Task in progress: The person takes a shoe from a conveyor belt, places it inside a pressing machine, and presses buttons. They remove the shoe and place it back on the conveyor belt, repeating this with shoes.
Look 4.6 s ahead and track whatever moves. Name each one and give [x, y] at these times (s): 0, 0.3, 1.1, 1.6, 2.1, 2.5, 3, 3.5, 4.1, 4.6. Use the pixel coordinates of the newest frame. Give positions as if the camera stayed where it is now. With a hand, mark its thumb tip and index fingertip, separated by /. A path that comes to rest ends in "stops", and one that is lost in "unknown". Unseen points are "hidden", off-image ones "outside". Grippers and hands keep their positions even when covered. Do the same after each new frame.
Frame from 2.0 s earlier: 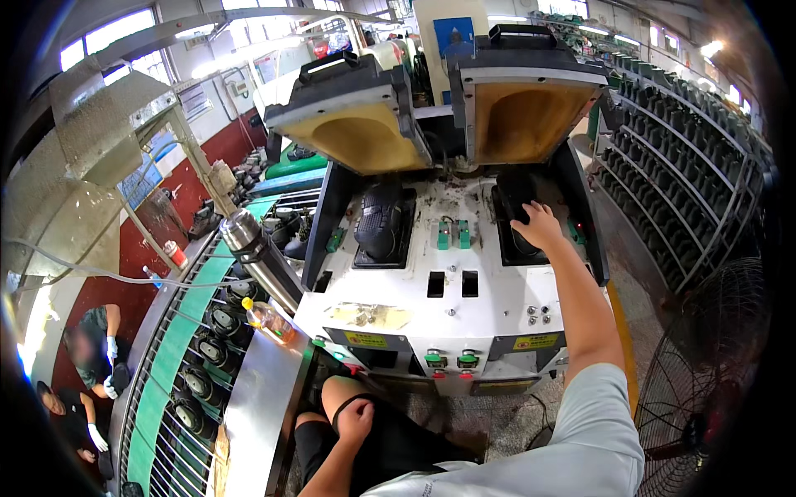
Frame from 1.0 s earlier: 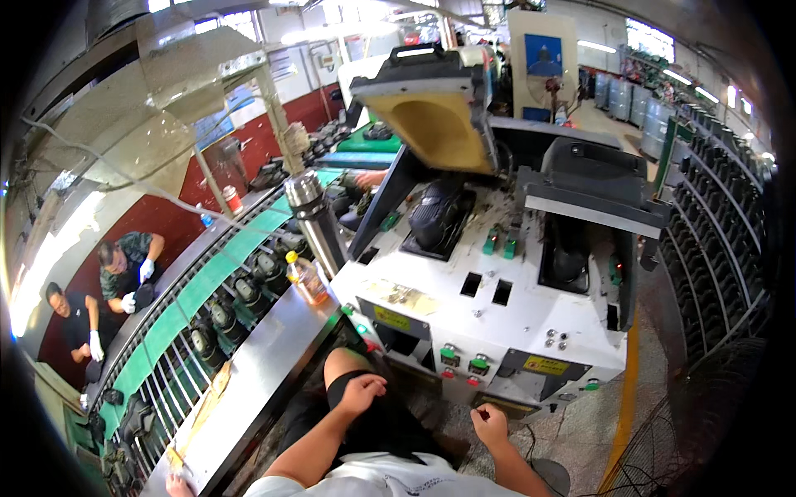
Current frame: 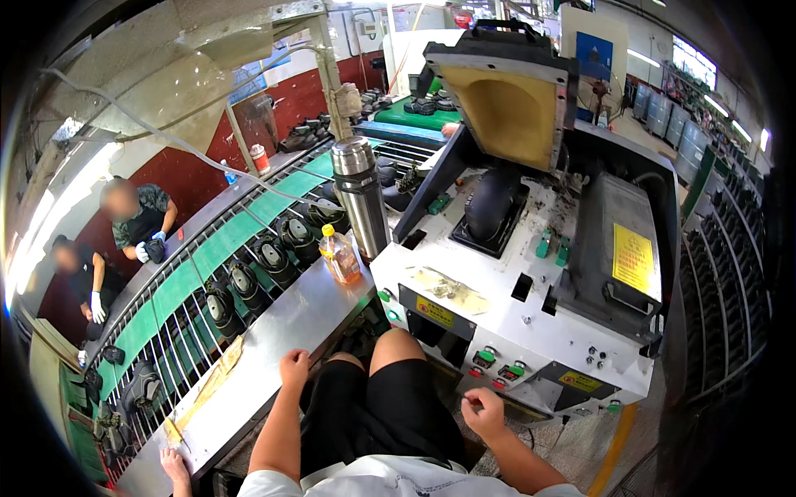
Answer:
black safety shoe with yellow laces: [493, 203] [493, 203] [523, 187] [280, 328] [226, 379] stops
black safety shoe with yellow laces: [142, 386] [142, 386] [142, 386] [142, 386] [142, 386] [142, 386] [172, 334] [261, 383] [440, 356] [526, 196]
left hand: [303, 354]/[307, 355] [271, 366]/[274, 370] [284, 359]/[285, 360] [231, 369]/[249, 331] [236, 386]/[220, 376] [207, 350]/[206, 332] [165, 328]/[150, 322] [192, 333]/[206, 333] [386, 364]/[391, 368] [409, 370]/[410, 372]
right hand: [465, 401]/[468, 397] [452, 279]/[464, 251] [497, 221]/[530, 207] [307, 335]/[312, 322] [341, 393]/[339, 382] [467, 386]/[467, 378] [462, 391]/[463, 372] [313, 367]/[288, 370] [459, 374]/[428, 358] [513, 189]/[542, 179]

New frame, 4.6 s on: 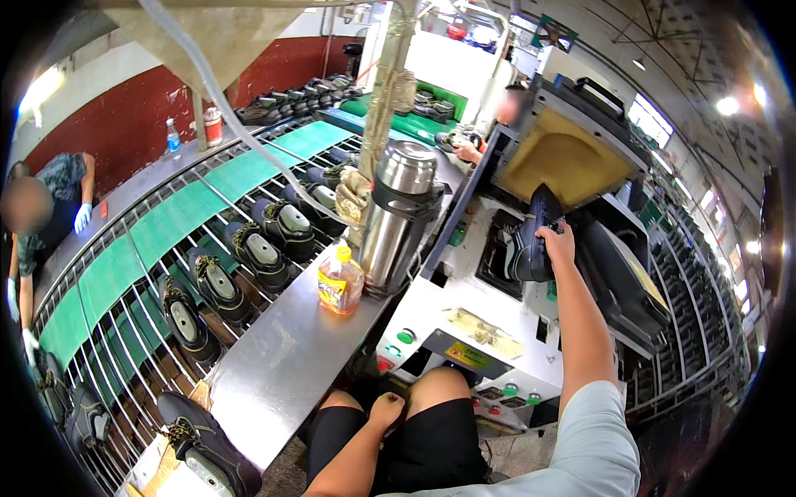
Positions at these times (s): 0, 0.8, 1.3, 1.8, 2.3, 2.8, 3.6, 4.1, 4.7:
black safety shoe with yellow laces: hidden [610, 311] [597, 297] [626, 281] [614, 348] [519, 338] [133, 371] [138, 368] [146, 360]
black safety shoe with yellow laces: [208, 447] [208, 447] [208, 447] [190, 430] [152, 334] [171, 325] stops
black safety shoe with yellow laces: [535, 236] [512, 252] stops
left hand: [401, 400]/[399, 402] [415, 368]/[399, 343] [277, 463]/[257, 458] [205, 450]/[182, 443] [168, 347]/[146, 350] [340, 482]/[310, 423] [133, 380]/[115, 376] [146, 382]/[126, 378] [113, 424]/[121, 434]
right hand: [542, 234]/[561, 227] [586, 340]/[592, 334] [606, 297]/[619, 292] [613, 299]/[628, 305] [636, 355]/[632, 349] [519, 393]/[521, 359] [452, 406]/[455, 403] [443, 401]/[445, 398] [442, 400]/[444, 395]

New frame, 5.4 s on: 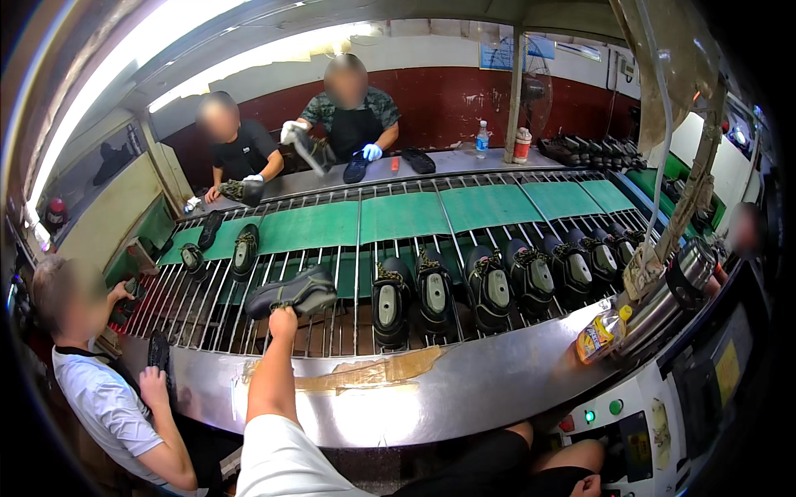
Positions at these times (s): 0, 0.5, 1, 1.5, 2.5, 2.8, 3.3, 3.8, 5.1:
black safety shoe with yellow laces: [291, 294] [316, 402] outside hidden hidden hidden hidden hidden hidden
left hand: [287, 306]/[285, 315] [277, 402]/[271, 423] outside [552, 486]/[555, 482] outside outside outside [579, 456]/[578, 455] [570, 419]/[578, 417]
right hand: [581, 482]/[585, 480] [488, 484]/[489, 476] outside unknown

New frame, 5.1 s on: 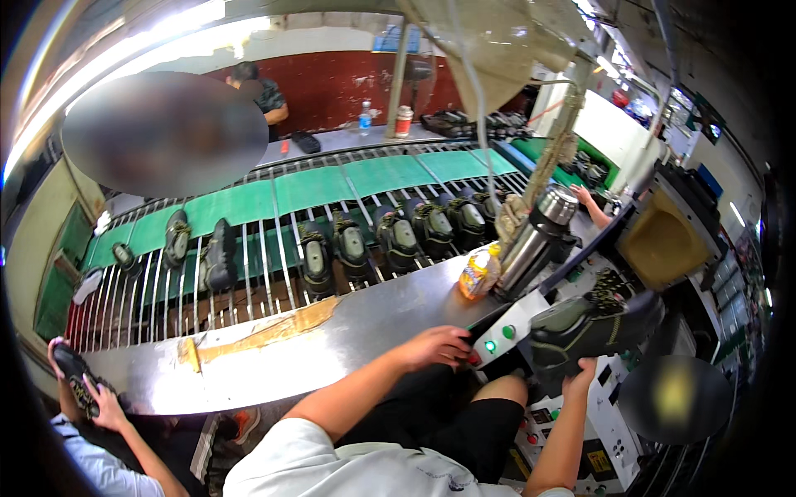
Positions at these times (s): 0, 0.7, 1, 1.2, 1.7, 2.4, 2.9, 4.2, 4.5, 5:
black safety shoe with yellow laces: [595, 329] [257, 276] [283, 267] [282, 269] [300, 262] stops
black safety shoe with yellow laces: [219, 256] [219, 256] [219, 256] [219, 256] [221, 251] [245, 338] [473, 379] [630, 303] [618, 300] [616, 295]
left hand: [457, 334]/[467, 335] [245, 280]/[248, 280] [291, 262]/[274, 266] [281, 259]/[268, 262] [236, 283]/[234, 265] [201, 382]/[220, 366] [371, 385]/[424, 381] [357, 343]/[355, 345] [356, 342]/[355, 345] [352, 336]/[350, 339]
right hand: [581, 361]/[586, 340] [432, 411]/[430, 396] [394, 408]/[389, 395] [380, 397]/[377, 383] [438, 407]/[442, 400] [402, 352]/[382, 356] [514, 324]/[473, 306] [630, 287]/[651, 294] [617, 288]/[629, 298] [601, 297]/[617, 292]

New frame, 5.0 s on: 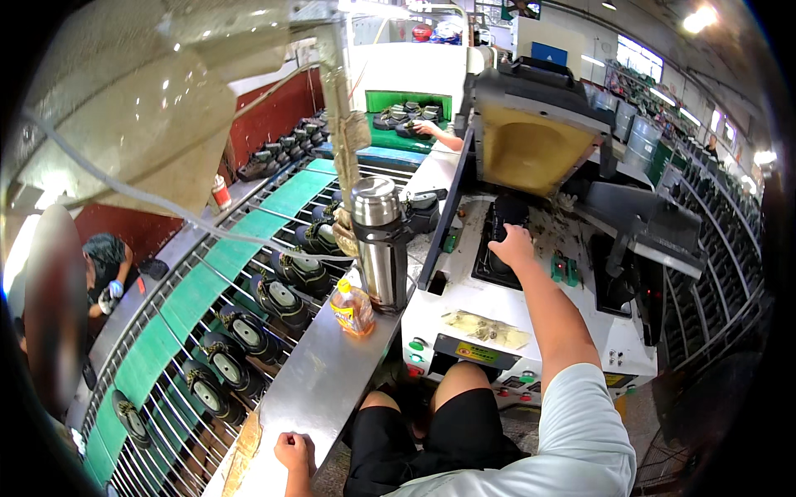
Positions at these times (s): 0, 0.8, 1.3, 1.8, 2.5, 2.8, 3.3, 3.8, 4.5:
black safety shoe with yellow laces: [614, 286] [620, 255] [643, 252] [609, 320] [196, 433] [196, 410] [203, 409] stops
left hand: [294, 436]/[295, 439] [401, 380]/[405, 374] [397, 402]/[397, 405] [447, 411]/[461, 388] [205, 456]/[199, 444] [210, 411]/[195, 411] [396, 417]/[385, 409] [431, 402]/[436, 401] [422, 405]/[425, 405]
right hand: [492, 245]/[508, 227] [612, 269]/[631, 255] [620, 289]/[649, 281] [580, 361]/[592, 329] [431, 434]/[428, 426] [420, 430]/[419, 424] [401, 384]/[400, 383] [394, 393]/[395, 394] [392, 388]/[393, 389]

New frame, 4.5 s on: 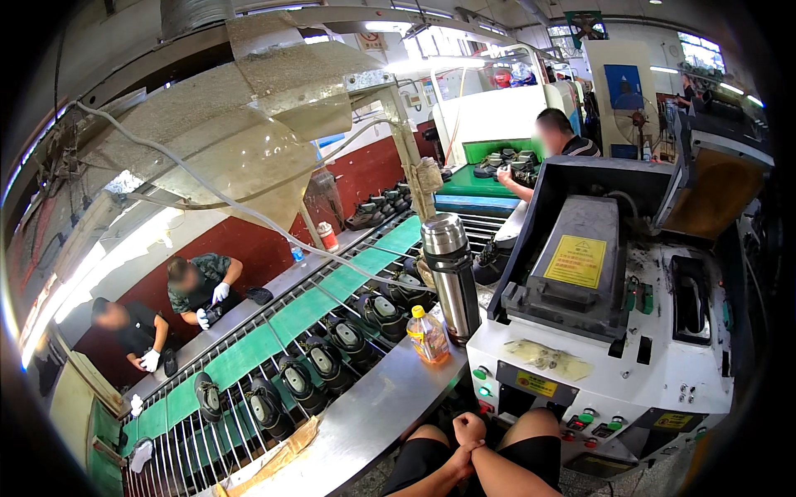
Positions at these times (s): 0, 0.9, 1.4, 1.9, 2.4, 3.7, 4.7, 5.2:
black safety shoe with yellow laces: hidden hidden hidden hidden hidden [581, 272] [643, 290] [375, 410]
left hand: [482, 441]/[488, 442] [486, 443]/[494, 443] [484, 443]/[493, 443] [481, 441]/[491, 441] [485, 443]/[490, 443] [512, 448]/[511, 451] [512, 447]/[511, 445] [324, 445]/[341, 419]
right hand: [457, 419]/[458, 420] [445, 436]/[449, 435] [442, 431]/[445, 431] [449, 430]/[452, 430] [449, 427]/[452, 429] [564, 254]/[571, 241] [644, 301]/[635, 296] [450, 434]/[438, 399]

